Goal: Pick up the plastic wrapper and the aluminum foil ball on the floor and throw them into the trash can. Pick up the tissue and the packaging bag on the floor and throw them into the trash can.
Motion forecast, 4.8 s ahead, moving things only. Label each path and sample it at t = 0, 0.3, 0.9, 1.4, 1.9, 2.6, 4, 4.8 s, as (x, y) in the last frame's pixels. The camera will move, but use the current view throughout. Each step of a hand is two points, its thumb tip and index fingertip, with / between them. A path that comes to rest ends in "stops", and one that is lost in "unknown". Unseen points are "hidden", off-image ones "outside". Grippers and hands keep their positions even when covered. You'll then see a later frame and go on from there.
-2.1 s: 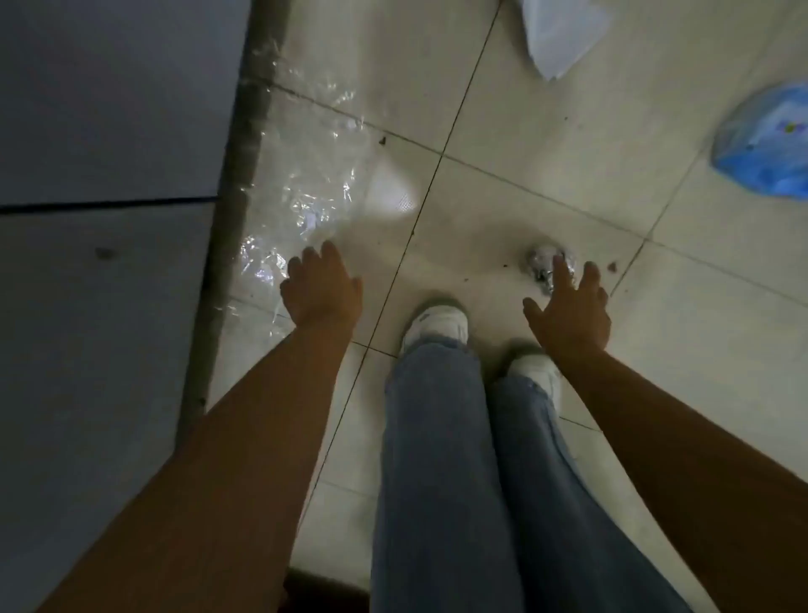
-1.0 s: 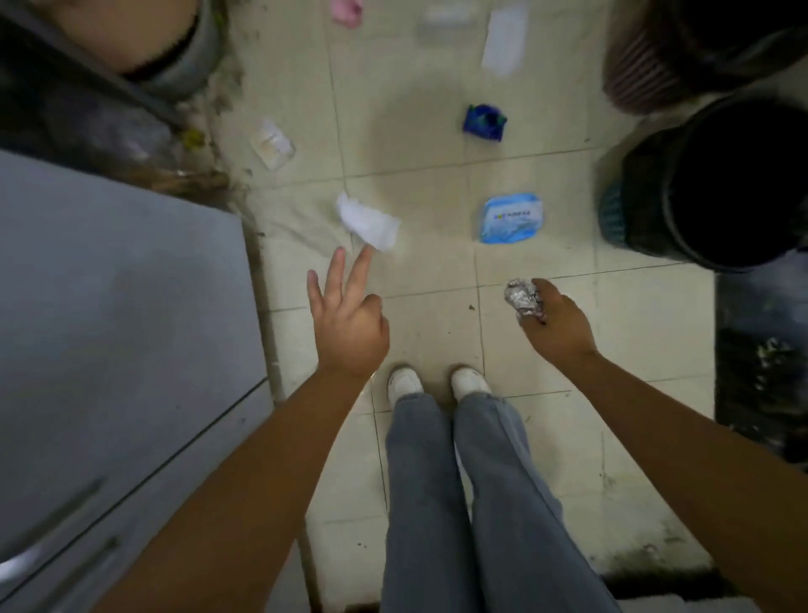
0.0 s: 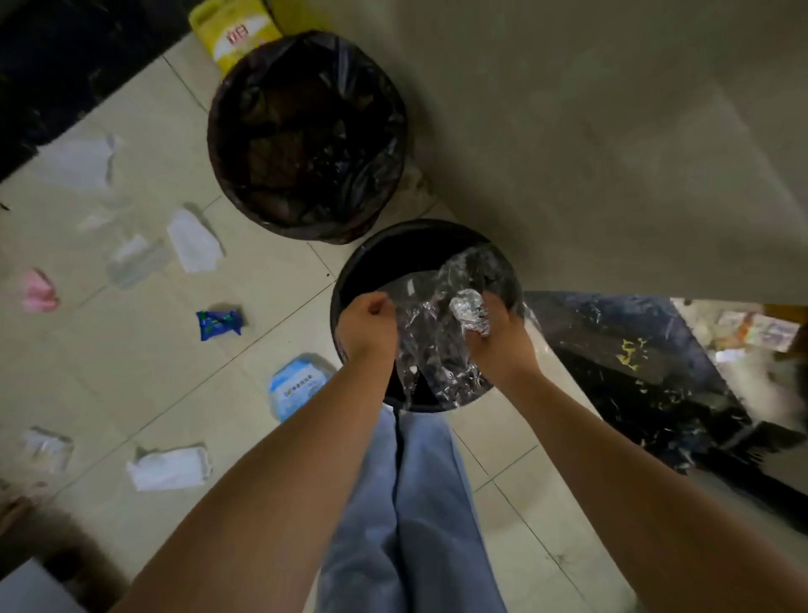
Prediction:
clear plastic wrapper: (438, 326) (418, 288) (414, 305) (414, 305) (414, 305) (414, 305) hidden hidden
aluminum foil ball: (468, 310) (427, 311) hidden hidden hidden hidden hidden hidden
white tissue: (169, 469) (169, 469) (169, 469) (169, 469) (169, 469) (108, 409) (412, 273) (412, 273)
light blue packaging bag: (298, 386) (298, 386) (298, 386) (298, 386) (298, 386) (187, 410) (403, 319) (403, 319)
left hand: (381, 305)/(389, 298) (382, 311)/(382, 305) (253, 381)/(228, 342) (18, 587)/outside (139, 479)/(122, 459) (74, 434)/(89, 426) (301, 340)/(301, 300) outside
right hand: (471, 327)/(483, 286) (434, 324)/(442, 295) (341, 351)/(349, 312) (155, 457)/(176, 422) (272, 413)/(256, 384) (192, 404)/(187, 401) (384, 335)/(400, 299) outside

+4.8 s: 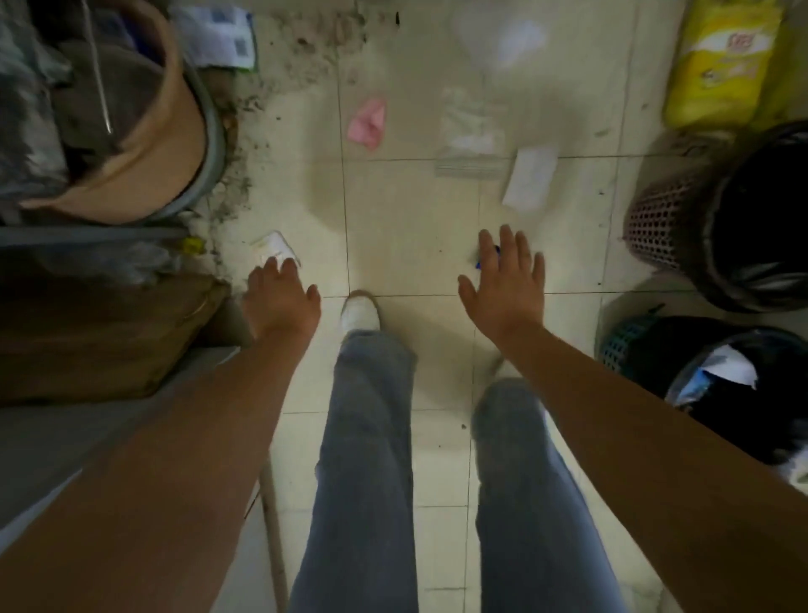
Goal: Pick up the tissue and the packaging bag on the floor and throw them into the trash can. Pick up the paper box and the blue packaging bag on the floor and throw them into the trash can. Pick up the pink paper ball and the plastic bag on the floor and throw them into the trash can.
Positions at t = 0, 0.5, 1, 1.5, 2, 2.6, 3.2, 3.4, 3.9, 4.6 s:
cream and white paper box: (274, 252) (274, 252) (284, 252) (367, 254) (411, 254) (609, 344) (714, 364) stops
dark blue packaging bag: (484, 258) (484, 258) (484, 258) (484, 258) (490, 278) (663, 442) (691, 413) stops
left hand: (311, 285)/(284, 263) (299, 272)/(281, 257) (282, 268)/(270, 264) (342, 252)/(342, 249) (404, 245)/(402, 241) (691, 365)/(681, 349) outside outside (762, 175)/(760, 110) (375, 118)/(361, 107)
right hand: (463, 273)/(486, 225) (372, 274)/(380, 245) (379, 265)/(390, 243) (429, 257)/(440, 236) (495, 291)/(491, 285) (746, 495)/(742, 496) outside/(804, 507) outside/(803, 470) outside (487, 135)/(501, 114)

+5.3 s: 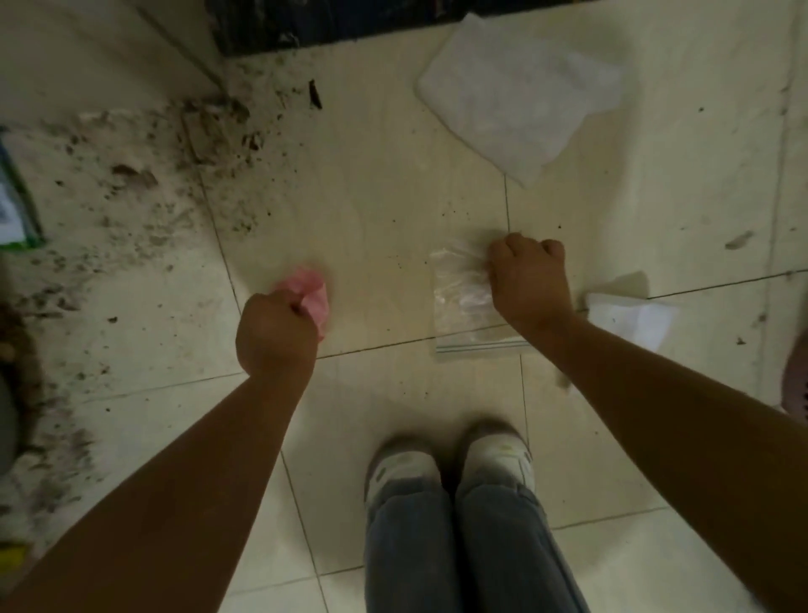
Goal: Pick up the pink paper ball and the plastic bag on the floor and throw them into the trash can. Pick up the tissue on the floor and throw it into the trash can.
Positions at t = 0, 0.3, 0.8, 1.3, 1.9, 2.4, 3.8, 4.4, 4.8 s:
pink paper ball: (308, 297) (360, 314) outside outside outside stops
clear zip plastic bag: (477, 297) (508, 337) outside outside outside outside hidden hidden hidden
folded white tissue: (629, 322) (629, 322) (629, 322) (629, 322) (629, 322) (629, 322) (645, 271) outside outside
thin white tissue sheet: (515, 94) (515, 94) (515, 94) (515, 94) (515, 94) (515, 94) (631, 152) hidden outside
left hand: (305, 300)/(311, 302) (360, 312)/(360, 304) unknown
right hand: (511, 289)/(505, 281) (574, 316)/(565, 327) unknown

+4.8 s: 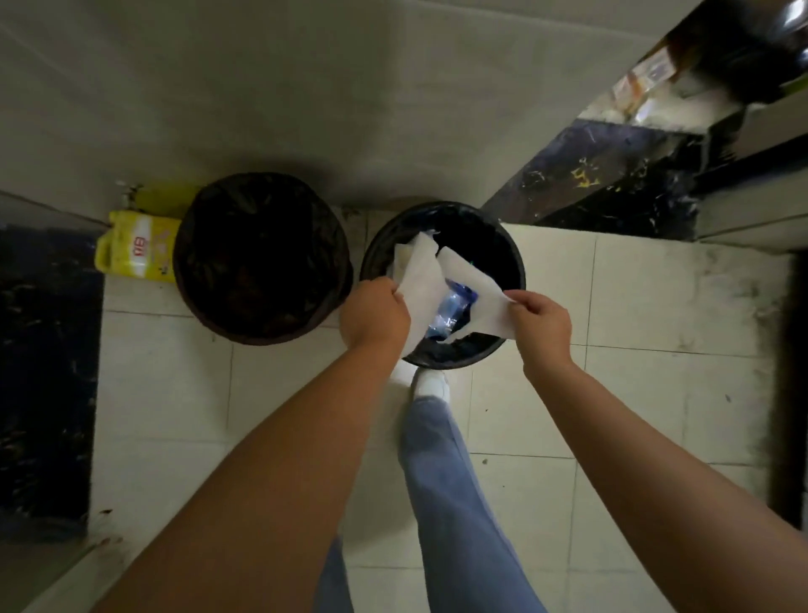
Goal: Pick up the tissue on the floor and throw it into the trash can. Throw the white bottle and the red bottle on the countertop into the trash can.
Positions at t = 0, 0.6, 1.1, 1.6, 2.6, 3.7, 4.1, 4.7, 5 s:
folded white tissue: (480, 297) (450, 305) stops
left hand: (392, 289)/(390, 288) (415, 324)/(408, 314) outside unknown
right hand: (515, 308)/(502, 293) (501, 334)/(498, 330) outside unknown

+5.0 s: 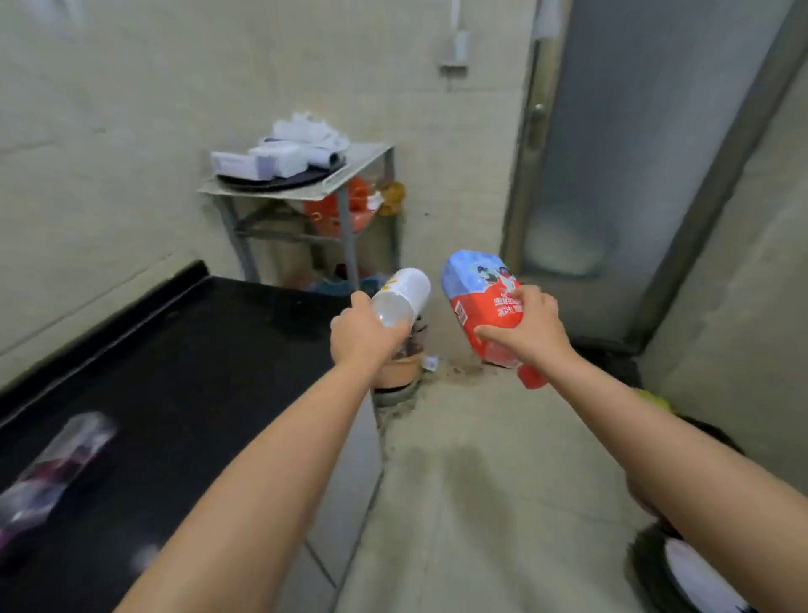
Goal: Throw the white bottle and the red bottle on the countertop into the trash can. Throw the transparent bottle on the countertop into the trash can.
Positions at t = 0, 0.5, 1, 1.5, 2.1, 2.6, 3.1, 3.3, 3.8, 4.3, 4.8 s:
white bottle: (398, 301) (670, 332) (668, 445) (674, 466) stops
red and blue bottle: (490, 311) (778, 364) (720, 469) (688, 485) stops
transparent bottle with pink cap: (53, 471) (53, 471) (53, 471) (53, 471) (53, 471) (53, 471) (73, 457) (79, 461) (118, 429) (457, 319) outside
left hand: (401, 321)/(369, 312) (698, 322)/(679, 305) (694, 412)/(686, 399) (681, 416)/(679, 411) (536, 287)/(521, 278) (217, 403)/(184, 394) outside outside outside (402, 285)/(402, 271) (736, 362)/(737, 349)
right hand: (473, 335)/(508, 296) (764, 349)/outside (713, 426)/(752, 436) (703, 430)/(711, 431) (568, 283)/(562, 269) (288, 332)/(281, 320) (47, 474)/(21, 468) (40, 488)/outside (50, 420)/(57, 389) (449, 288)/(469, 278) outside

